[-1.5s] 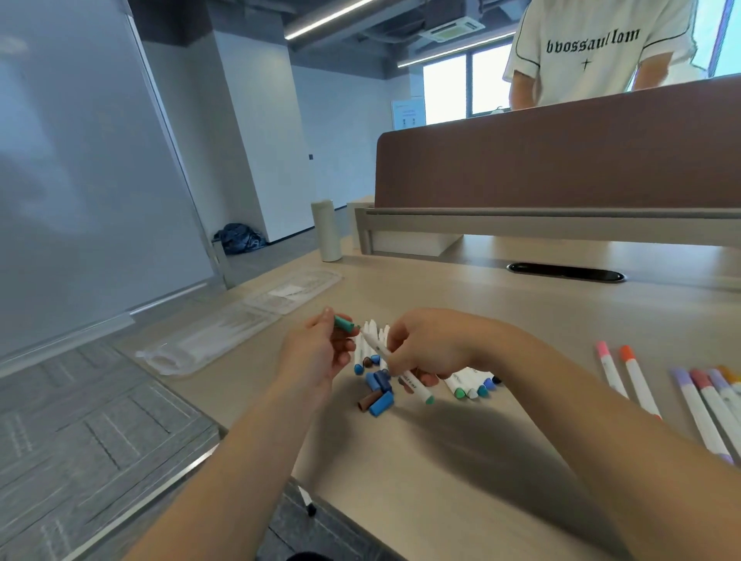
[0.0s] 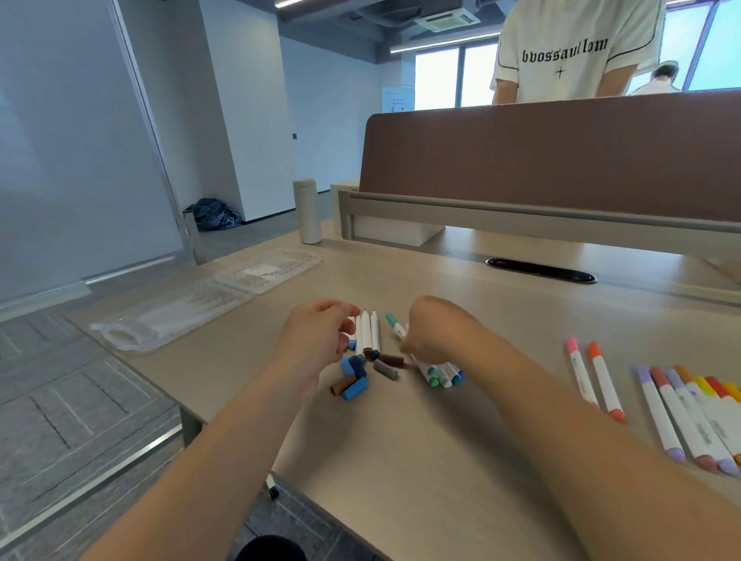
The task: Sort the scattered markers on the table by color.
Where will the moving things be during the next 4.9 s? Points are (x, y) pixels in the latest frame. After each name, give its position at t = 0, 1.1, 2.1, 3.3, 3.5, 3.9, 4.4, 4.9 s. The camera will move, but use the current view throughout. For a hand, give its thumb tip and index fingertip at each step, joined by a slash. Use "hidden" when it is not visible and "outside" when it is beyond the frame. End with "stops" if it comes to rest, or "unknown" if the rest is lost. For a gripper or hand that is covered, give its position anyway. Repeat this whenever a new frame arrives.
white marker with teal end: (411, 350) (419, 366) stops
white marker with navy end: hidden (363, 335) (394, 340) (392, 338) (409, 336) (407, 350) (410, 362) (410, 362)
navy marker cap: (358, 365) (358, 365) (347, 331) (365, 320) (390, 315) (391, 325) hidden hidden
white marker with dark brown end: (375, 333) (375, 333) (375, 333) (375, 333) (375, 333) (375, 333) (375, 333) (385, 316)
left hand: (347, 309)/(360, 312) (317, 326)/(327, 333) (356, 344)/(351, 334) (341, 311)/(353, 293) (340, 315)/(359, 313) (338, 320)/(352, 324) (331, 316)/(346, 320) (361, 337)/(358, 334)
right hand: (406, 342)/(417, 344) (379, 328)/(380, 332) (385, 340)/(398, 350) (380, 335)/(393, 342) (399, 321)/(417, 339) (399, 340)/(407, 341) (381, 326)/(381, 329) (380, 322)/(387, 332)

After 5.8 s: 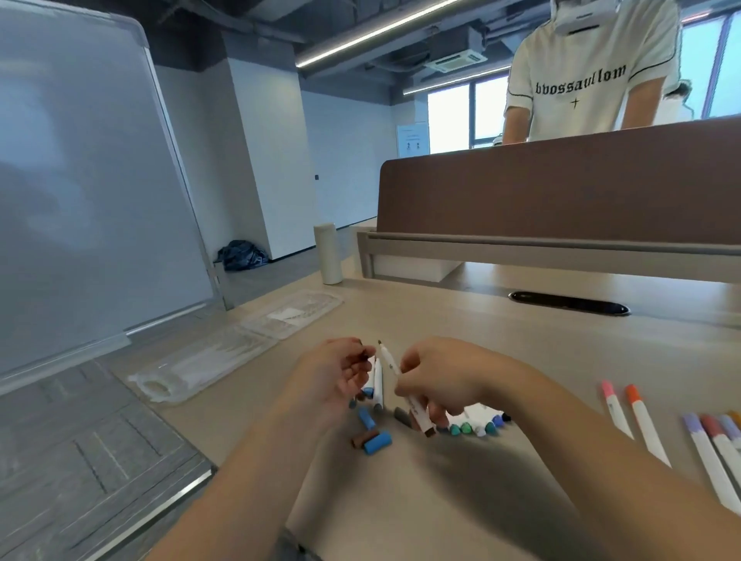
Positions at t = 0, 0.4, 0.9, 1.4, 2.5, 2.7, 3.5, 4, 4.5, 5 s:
white marker with dark brown end: (408, 391) (403, 400) (394, 373) (417, 388) (417, 406) stops
dark brown marker cap: (382, 369) (366, 350) (358, 348) (397, 358) (406, 370) (406, 370) (406, 370) (406, 370) (406, 370) hidden
white marker with gray end: (379, 385) (379, 385) (379, 385) (379, 385) hidden hidden (373, 367) (371, 377) (375, 375) (399, 379)
gray marker cap: (404, 418) (404, 418) (404, 418) (404, 418) hidden hidden (410, 330) (408, 335) (405, 345) (407, 364)
left hand: (364, 351)/(363, 345) (361, 343)/(360, 338) (349, 340)/(353, 340) (340, 367)/(351, 364) (380, 385)/(369, 356) (370, 378)/(376, 344) (351, 385)/(363, 387) (352, 391)/(361, 392) (358, 389)/(363, 389) (392, 383)/(395, 367)
right hand: (404, 383)/(409, 394) (397, 395)/(404, 402) (376, 356)/(383, 378) (409, 373)/(422, 387) (420, 370)/(434, 384) (415, 365)/(429, 378) (417, 321)/(413, 326) (416, 321)/(410, 327) (408, 332)/(401, 346) (435, 345)/(431, 347)

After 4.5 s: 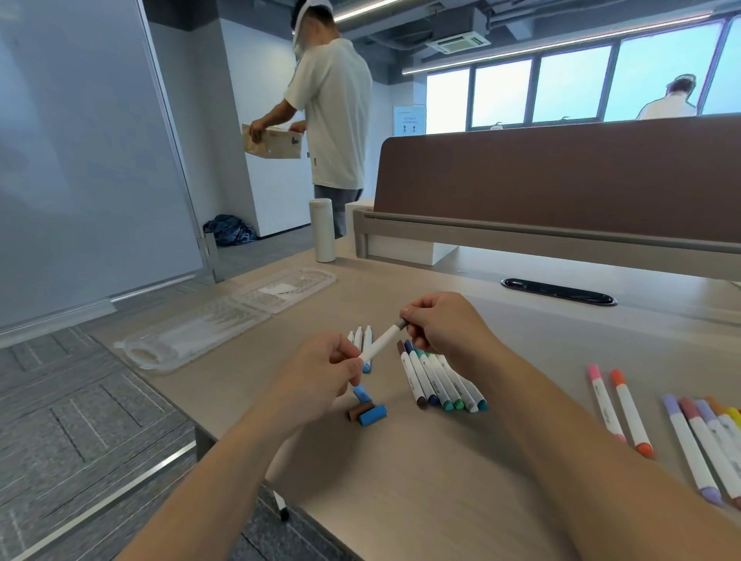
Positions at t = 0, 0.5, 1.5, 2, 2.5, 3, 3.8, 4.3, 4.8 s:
white marker with gray end: (373, 350) (396, 356) (397, 385) (397, 385) (397, 385) (397, 385) (397, 385) hidden hidden
gray marker cap: (403, 323) (404, 341) (392, 346) hidden hidden hidden hidden hidden hidden
white marker with light blue end: (367, 347) (367, 347) (367, 347) (367, 347) (374, 327) (376, 352) (360, 374) (373, 366) (398, 386)
light blue marker cap: (361, 394) (361, 394) (361, 394) (361, 394) (361, 394) (327, 329) (333, 340) (352, 333) (384, 349)
left hand: (354, 363)/(360, 363) (389, 359)/(391, 344) (348, 344)/(358, 350) (334, 364)/(343, 362) (353, 386)/(368, 380) (323, 331)/(332, 322) (328, 325)/(325, 328) (338, 350)/(332, 334) (370, 400)/(365, 393)
right hand: (407, 310)/(399, 324) (432, 324)/(427, 326) (404, 333)/(401, 345) (372, 348)/(373, 348) (380, 349)/(380, 355) (362, 351)/(377, 365) (338, 361)/(350, 374) (354, 361)/(368, 352) (386, 373)/(395, 369)

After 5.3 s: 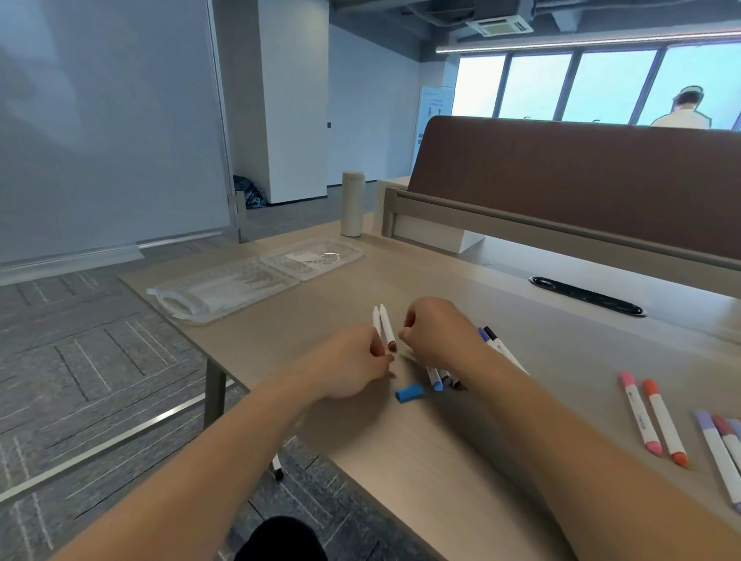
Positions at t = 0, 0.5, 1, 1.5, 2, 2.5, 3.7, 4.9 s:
white marker with brown end: (388, 329) (390, 324) (374, 354) (372, 364) (373, 351) (415, 349) hidden (424, 358)
brown marker cap: (380, 360) (362, 338) (346, 317) (344, 322) (346, 319) (403, 326) hidden hidden
white marker with blue end: (377, 325) (377, 325) (377, 325) (377, 325) (377, 325) (377, 325) (365, 335) (380, 347)
blue marker cap: (410, 393) (410, 393) (410, 393) (410, 393) (410, 393) (410, 393) (403, 394) (398, 304)
left hand: (389, 355)/(373, 364) (360, 332)/(370, 328) (340, 310)/(341, 305) (343, 314)/(344, 309) (339, 312)/(344, 309) (375, 323)/(367, 320) (367, 346)/(374, 349) (381, 347)/(384, 352)
right hand: (407, 332)/(408, 334) (397, 333)/(400, 332) (369, 353)/(375, 363) (364, 360)/(371, 371) (355, 339)/(363, 352) (412, 342)/(423, 342) (404, 398)/(408, 382) (400, 290)/(401, 292)

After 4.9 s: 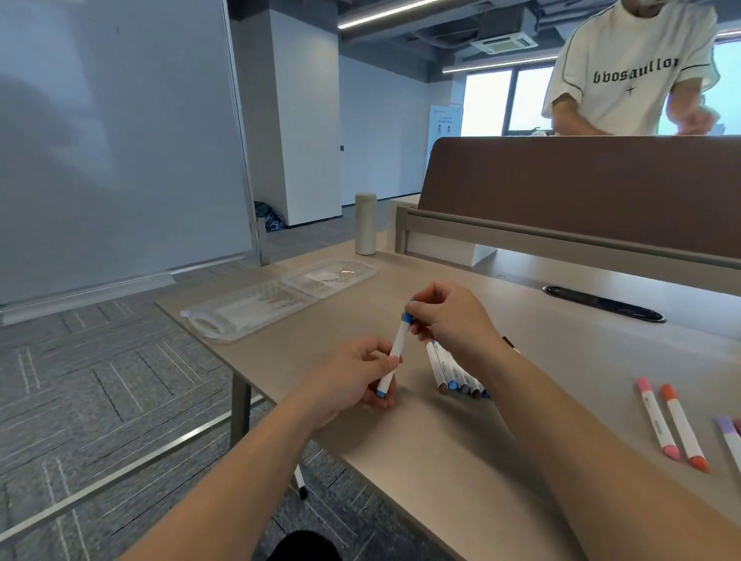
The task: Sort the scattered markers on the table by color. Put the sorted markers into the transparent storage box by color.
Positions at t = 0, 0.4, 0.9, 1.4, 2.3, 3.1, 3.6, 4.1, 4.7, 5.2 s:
white marker with blue end: (394, 357) (404, 351) (431, 378) (436, 373) stops
blue marker cap: (409, 317) (398, 311) hidden hidden hidden hidden hidden (427, 343) stops
transparent plastic storage box: (284, 296) (284, 296) (284, 296) (284, 296) (301, 293) (543, 381) outside outside outside outside
left hand: (395, 359)/(398, 364) (400, 352)/(397, 363) (388, 352)/(385, 366) (330, 304)/(335, 312) (291, 299)/(293, 301) (494, 396)/(472, 401) outside outside outside outside
right hand: (411, 304)/(412, 306) (391, 321)/(394, 298) (423, 349)/(420, 342) (355, 309)/(354, 307) (358, 288)/(348, 291) (624, 406)/(617, 407) outside outside outside outside

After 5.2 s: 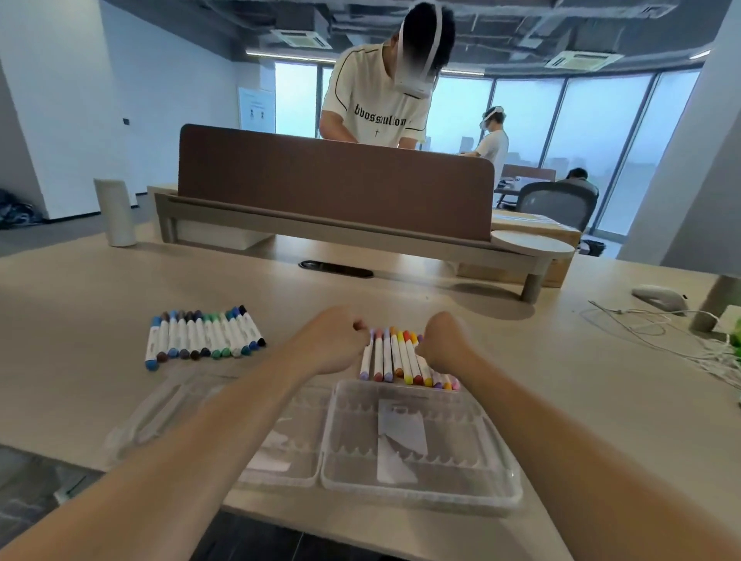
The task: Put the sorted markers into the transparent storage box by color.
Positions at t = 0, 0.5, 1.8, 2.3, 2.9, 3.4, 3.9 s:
left hand: (368, 328)/(367, 346) (374, 323)/(376, 339) (464, 432)/(475, 401) (482, 442)/(470, 446) (498, 477)/(484, 430) (494, 472)/(480, 429) (396, 365)/(387, 374)
right hand: (428, 348)/(431, 355) (421, 343)/(420, 349) (492, 444)/(506, 461) (488, 436)/(514, 455) (473, 439)/(490, 446) (468, 434)/(481, 438) (412, 378)/(423, 391)

